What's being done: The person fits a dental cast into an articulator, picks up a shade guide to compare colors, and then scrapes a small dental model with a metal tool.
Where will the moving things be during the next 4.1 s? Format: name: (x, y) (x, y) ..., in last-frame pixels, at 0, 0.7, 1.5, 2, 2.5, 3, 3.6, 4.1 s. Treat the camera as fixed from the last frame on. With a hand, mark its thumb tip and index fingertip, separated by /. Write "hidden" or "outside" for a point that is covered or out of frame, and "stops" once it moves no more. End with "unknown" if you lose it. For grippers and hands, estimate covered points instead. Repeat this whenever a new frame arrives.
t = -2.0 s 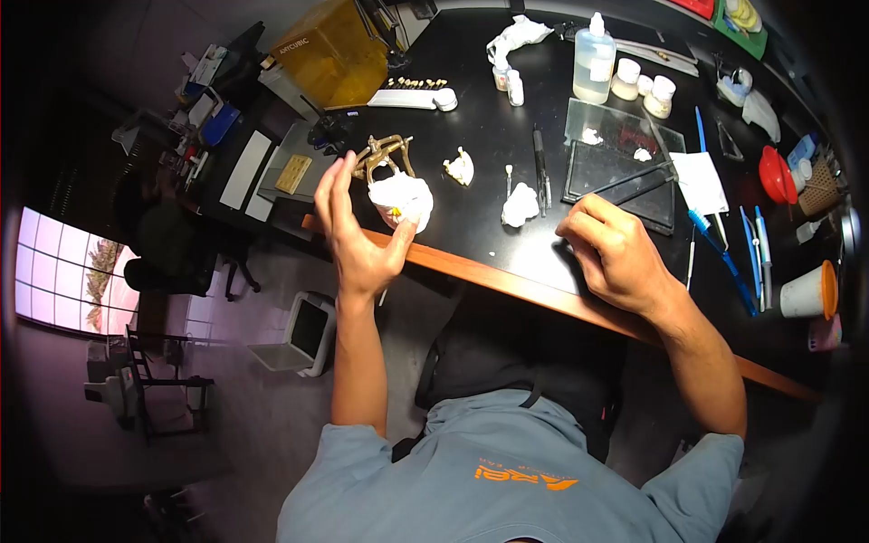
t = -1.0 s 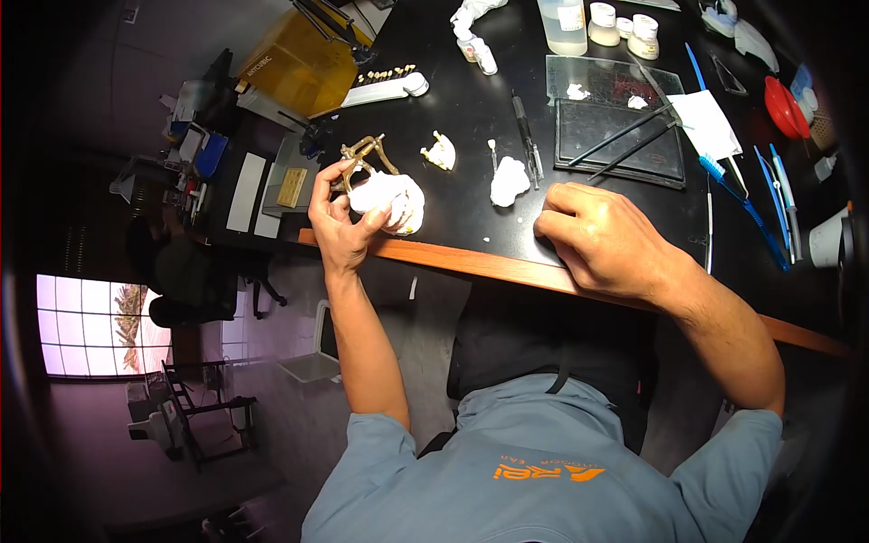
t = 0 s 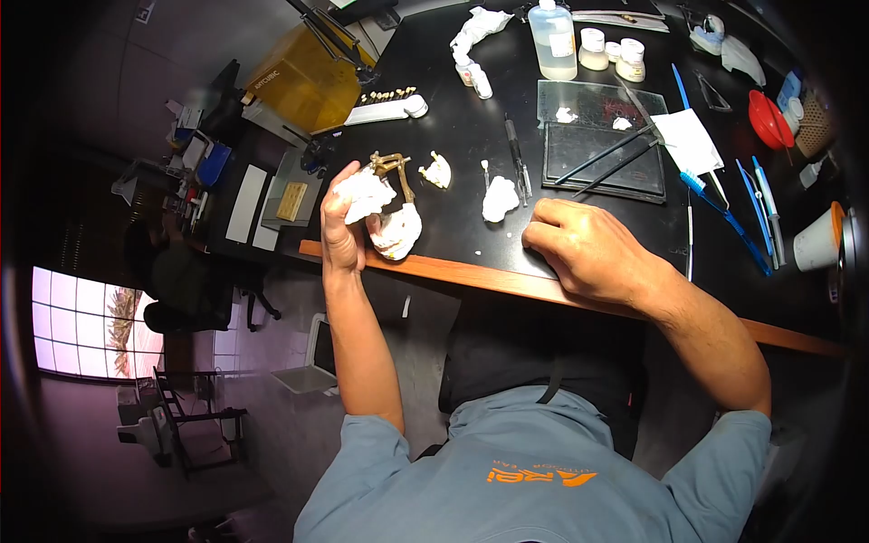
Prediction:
brass articulator with dental casts: (382, 204) (385, 207) (379, 214) (378, 215) (377, 217) (374, 215) (384, 203) (469, 105)
small white dental model with pegs: (436, 171) (436, 171) (446, 141) stops
left hand: (338, 190)/(355, 161) (337, 199)/(363, 164) (339, 202)/(364, 165) (331, 194)/(367, 160) (312, 196)/(367, 157) (314, 212)/(372, 160) (314, 176)/(377, 156) (385, 36)/(473, 58)
right hand: (551, 251)/(541, 243) (550, 246)/(538, 236) (470, 187)/(457, 177) (397, 240)/(397, 215) (396, 243)/(390, 226) (390, 219)/(383, 203) (400, 194)/(383, 170) (560, 144)/(552, 132)

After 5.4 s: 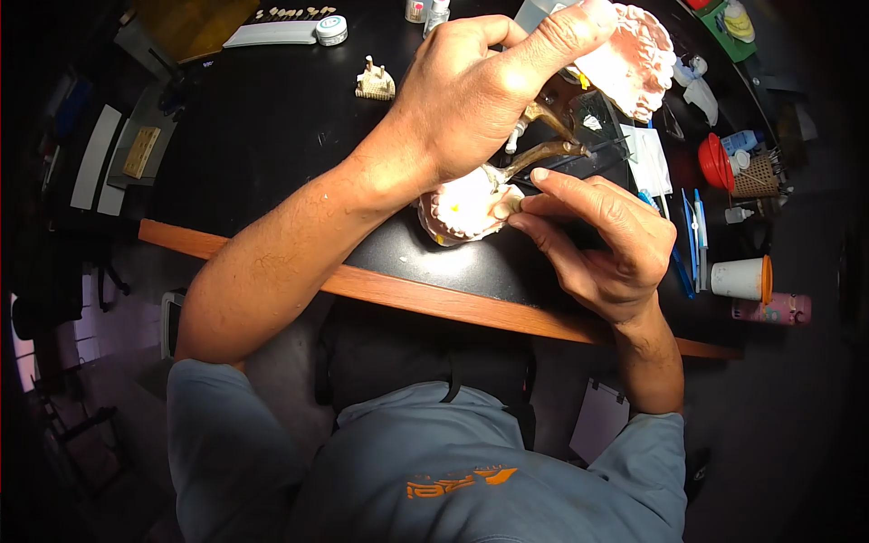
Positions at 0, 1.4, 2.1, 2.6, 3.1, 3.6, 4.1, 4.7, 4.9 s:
tiny tooth crown: (516, 208) (535, 191) (512, 208) (511, 208) (511, 208) (508, 208) (516, 210) stops
left hand: (543, 89)/(588, 31) (526, 70)/(567, 21) (543, 84)/(585, 37) (546, 84)/(582, 47) (544, 82)/(583, 39) (544, 91)/(584, 51) (547, 83)/(584, 43) (539, 37)/(580, 23) (543, 32)/(583, 20)
right hand: (528, 214)/(537, 174) (550, 195)/(568, 143) (531, 214)/(537, 139) (524, 217)/(552, 122) (524, 218)/(550, 121) (519, 212)/(548, 116) (529, 214)/(552, 124) (521, 221)/(563, 111) (527, 217)/(558, 117)

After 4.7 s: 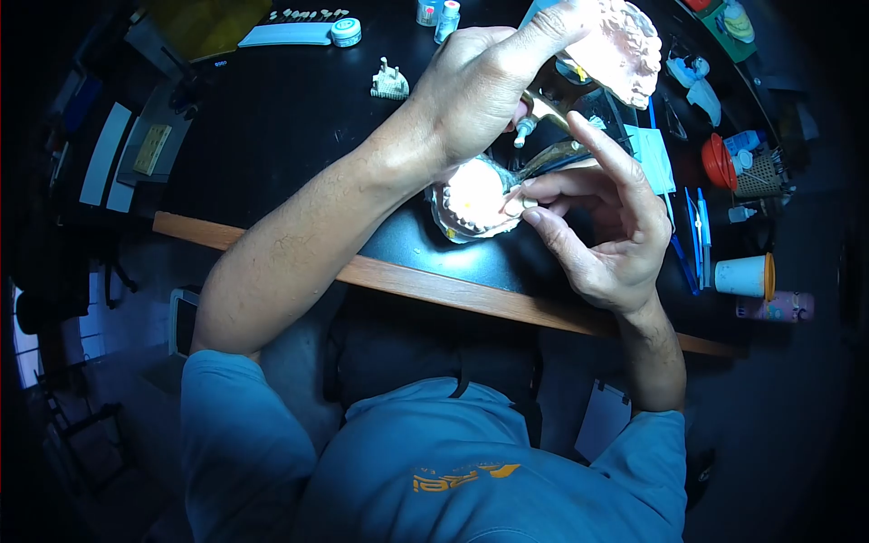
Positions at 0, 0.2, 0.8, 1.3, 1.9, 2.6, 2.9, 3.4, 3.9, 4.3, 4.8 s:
tiny tooth crown: (528, 204) (527, 201) (522, 205) (524, 203) (512, 209) (511, 211) (512, 210) (525, 202) (514, 212) (536, 204) (534, 211)
left hand: (546, 42)/(583, 28) (549, 38)/(586, 26) (555, 37)/(585, 28) (553, 35)/(591, 22) (562, 40)/(594, 26) (568, 36)/(595, 28) (566, 34)/(592, 29) (574, 37)/(599, 35) (568, 25)/(591, 42) outside/(586, 39) outside/(586, 48)
right hand: (530, 213)/(568, 110) (535, 210)/(564, 115) (532, 210)/(562, 115) (530, 207)/(563, 112) (532, 210)/(554, 123) (533, 210)/(553, 113) (538, 208)/(558, 109) (539, 204)/(568, 105) (535, 209)/(562, 117) (547, 217)/(592, 117) (544, 222)/(582, 116)

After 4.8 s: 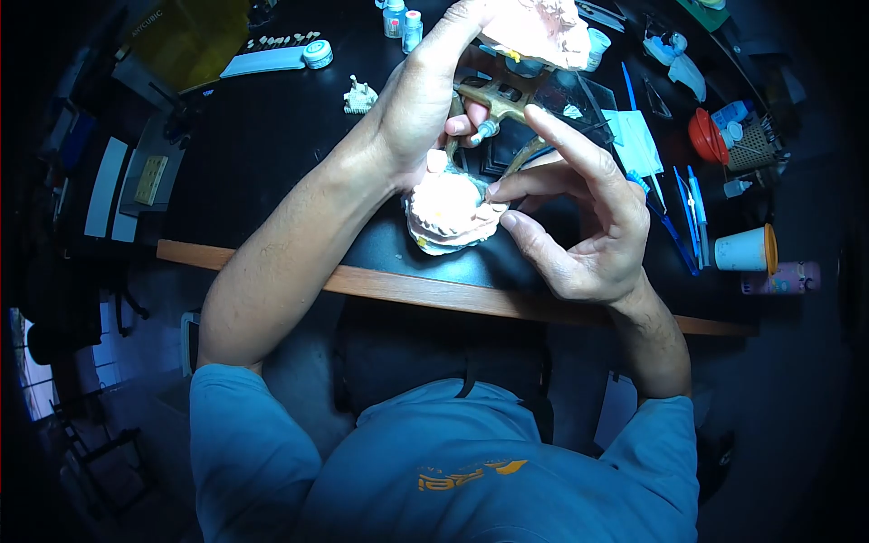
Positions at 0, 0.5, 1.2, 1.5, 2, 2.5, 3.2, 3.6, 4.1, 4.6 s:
left hand: outside/(539, 37) outside/(532, 35) (491, 34)/(519, 23) (495, 41)/(521, 20) (488, 51)/(512, 15) (485, 54)/(507, 5) (488, 42)/(500, 8) (488, 39)/(501, 11) stops

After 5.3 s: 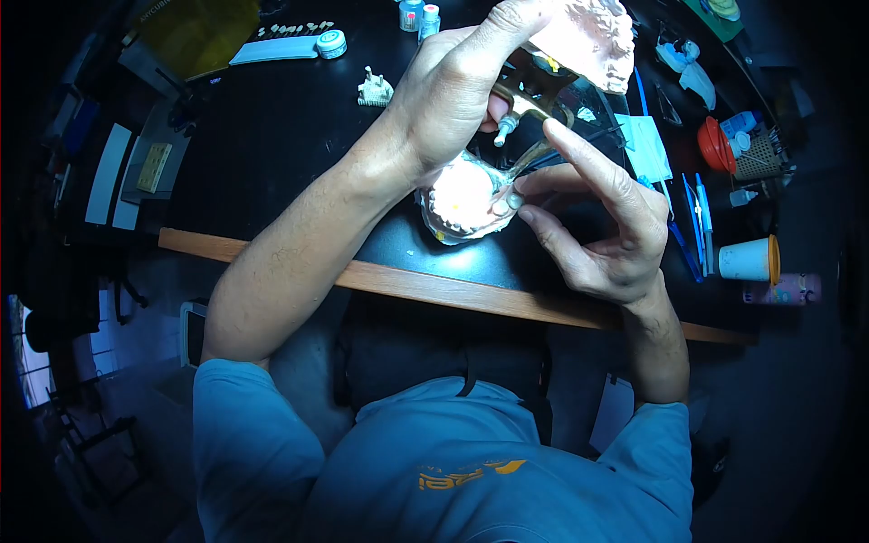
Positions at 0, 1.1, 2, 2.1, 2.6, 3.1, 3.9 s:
tiny tooth crown: (515, 202) (501, 214) (500, 209) (499, 209) hidden hidden hidden
left hand: (523, 33)/(531, 12) (544, 41)/(547, 26) (544, 33)/(548, 29) (545, 29)/(547, 28) outside/(550, 52) outside/(558, 76) outside/(526, 36)
right hand: (531, 205)/(545, 119) (529, 216)/(500, 148) (529, 207)/(523, 123) (524, 211)/(517, 129) (539, 222)/(556, 135) (534, 224)/(558, 132) (538, 217)/(572, 128)

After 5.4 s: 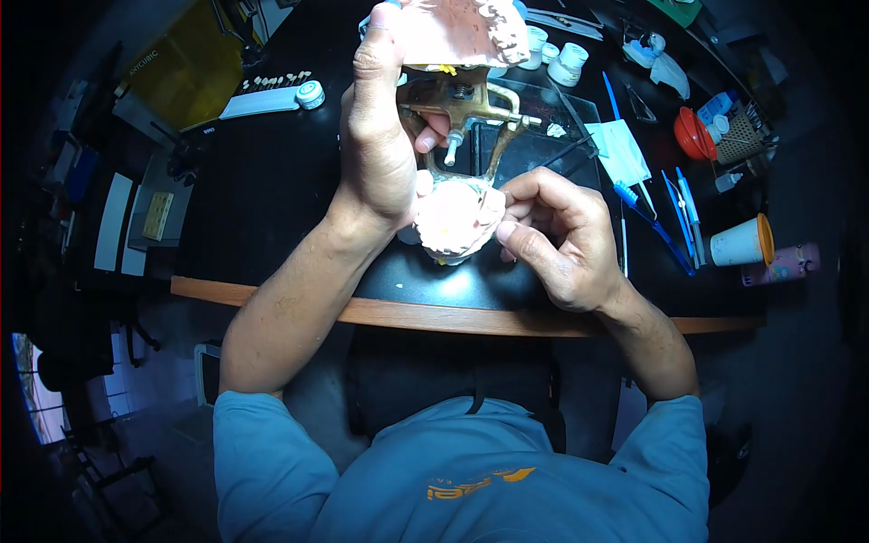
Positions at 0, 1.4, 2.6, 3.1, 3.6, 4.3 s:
brass articulator with dental casts: (459, 133) (498, 122) (517, 167) stops
left hand: (332, 29)/(418, 38) (364, 73)/(488, 38) (461, 202)/(511, 66) (472, 201)/(523, 72) (477, 200)/(523, 73) (490, 198)/(514, 63)
right hand: (499, 228)/(501, 216) (482, 274)/(511, 168) (502, 289)/(535, 177) (499, 281)/(535, 167) (499, 280)/(539, 170) (505, 286)/(544, 170)

